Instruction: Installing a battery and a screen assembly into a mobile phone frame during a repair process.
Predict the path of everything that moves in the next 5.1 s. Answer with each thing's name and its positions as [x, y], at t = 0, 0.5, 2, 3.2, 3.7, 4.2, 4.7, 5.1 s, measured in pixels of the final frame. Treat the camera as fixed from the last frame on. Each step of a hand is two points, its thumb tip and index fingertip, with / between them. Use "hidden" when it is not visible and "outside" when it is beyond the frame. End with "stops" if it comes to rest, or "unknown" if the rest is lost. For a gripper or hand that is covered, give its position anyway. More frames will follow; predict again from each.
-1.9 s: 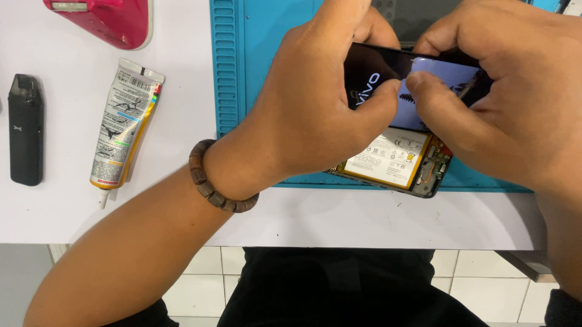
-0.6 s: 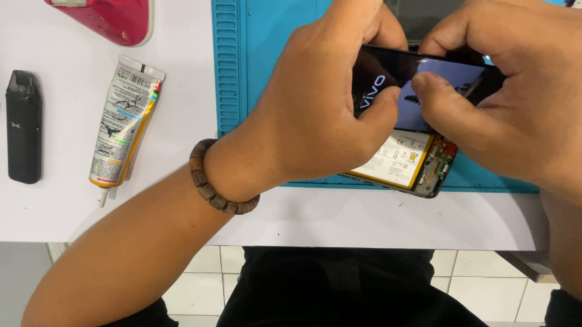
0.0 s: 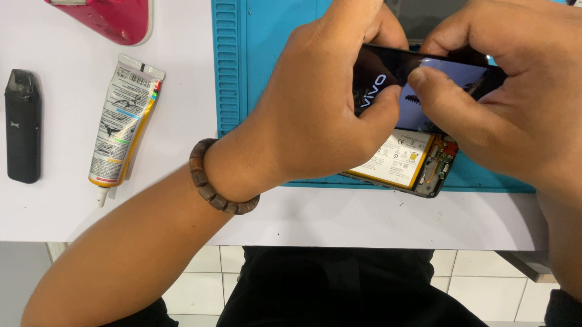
left hand: [393, 92]/[392, 56] [383, 85]/[387, 59] [391, 75]/[387, 63] [390, 80]/[391, 62] [390, 83]/[391, 65] [391, 77]/[393, 64] [384, 87]/[391, 67] [393, 79]/[393, 66]

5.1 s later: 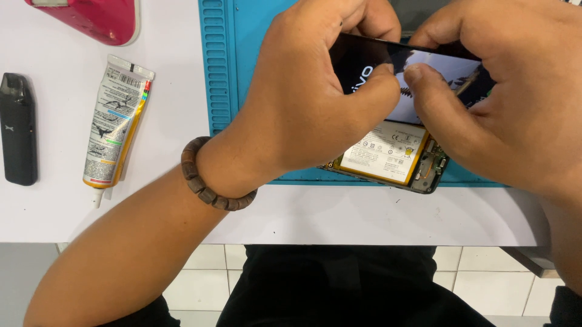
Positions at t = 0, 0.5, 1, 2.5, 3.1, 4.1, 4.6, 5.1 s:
left hand: [383, 72]/[381, 59] [379, 78]/[381, 57] [383, 72]/[379, 63] [386, 67]/[379, 55] [384, 68]/[384, 53] [349, 47]/[369, 54] [319, 89]/[301, 69] [312, 75]/[290, 85]
right hand: [416, 66]/[422, 51] [418, 59]/[423, 48] [415, 62]/[420, 48] [417, 60]/[421, 47] [417, 60]/[423, 47] [426, 49]/[432, 50] [428, 53]/[433, 57] [425, 52]/[434, 63]

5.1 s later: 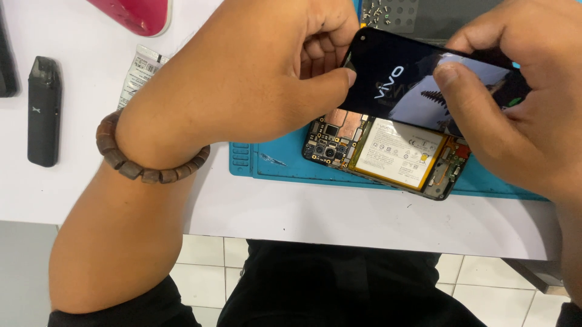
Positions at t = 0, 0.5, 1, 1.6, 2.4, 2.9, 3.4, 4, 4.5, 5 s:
left hand: [340, 75]/[320, 83] [329, 77]/[304, 79] [331, 88]/[312, 89] [327, 84]/[299, 94] [335, 75]/[302, 82] [332, 70]/[300, 78] [325, 82]/[315, 88] [323, 80]/[304, 86] [328, 81]/[318, 83] [332, 73]/[305, 78]
right hand: [449, 60]/[457, 71] [446, 62]/[454, 68] [450, 63]/[459, 65] [450, 64]/[457, 65] [447, 64]/[454, 68] [446, 63]/[455, 66] [449, 61]/[456, 67] [446, 64]/[457, 63] [448, 64]/[461, 58] [445, 63]/[457, 62]

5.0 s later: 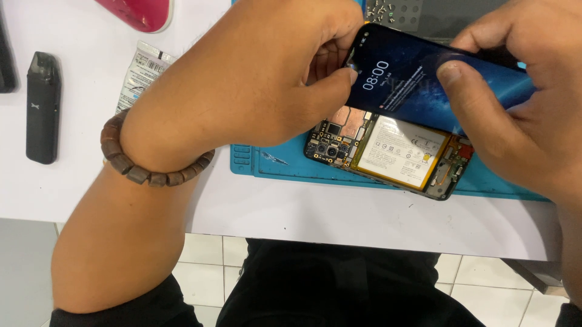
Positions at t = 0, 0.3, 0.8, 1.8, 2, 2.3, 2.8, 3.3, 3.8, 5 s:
left hand: [337, 70]/[310, 74] [345, 68]/[315, 75] [347, 71]/[313, 74] [420, 62]/[452, 13] [419, 65]/[455, 12] [413, 72]/[447, 19] [418, 71]/[458, 7] [414, 76]/[461, 8] [418, 72]/[458, 10] [417, 72]/[461, 19]
right hand: [450, 61]/[462, 60] [455, 61]/[466, 54] [451, 63]/[460, 61] [447, 68]/[459, 54] [445, 68]/[457, 57] [443, 78]/[458, 60] [441, 68]/[457, 60] [441, 73]/[458, 59] [440, 66]/[454, 53] [440, 67]/[451, 57]

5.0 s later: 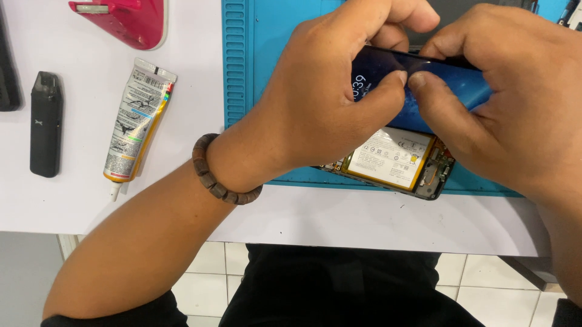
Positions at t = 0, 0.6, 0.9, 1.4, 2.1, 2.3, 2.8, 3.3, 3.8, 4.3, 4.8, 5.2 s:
left hand: [394, 78]/[428, 29] [407, 82]/[443, 25] [396, 80]/[433, 21] [408, 70]/[437, 27] [394, 78]/[430, 27] [396, 76]/[430, 28] [390, 87]/[427, 22] [393, 81]/[430, 30] [396, 77]/[429, 32] [384, 77]/[427, 18] [392, 71]/[426, 26] [398, 72]/[429, 31]
right hand: [419, 72]/[429, 62] [421, 83]/[429, 59] [419, 83]/[430, 68] [417, 75]/[430, 65] [420, 81]/[426, 66] [419, 79]/[425, 65] [423, 81]/[423, 65] [420, 80]/[426, 66] [421, 75]/[425, 65] [438, 82]/[424, 60] stops

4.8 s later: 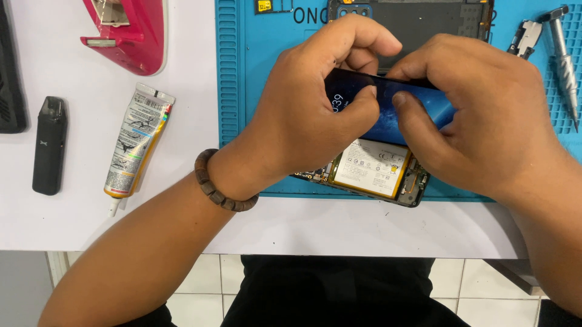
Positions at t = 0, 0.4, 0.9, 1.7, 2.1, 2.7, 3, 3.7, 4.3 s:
left hand: [366, 91]/[391, 53] [370, 92]/[393, 58] [363, 94]/[394, 51] [359, 108]/[396, 46] [360, 108]/[396, 49] [367, 104]/[395, 50] [371, 100]/[397, 51] [361, 109]/[395, 47] [366, 97]/[399, 49]
right hand: [407, 98]/[396, 83] [406, 97]/[395, 81] [407, 95]/[395, 82] [400, 103]/[397, 78] [396, 97]/[400, 80] [397, 100]/[398, 83] [396, 98]/[399, 80] [399, 108]/[398, 80] [400, 96]/[400, 81]

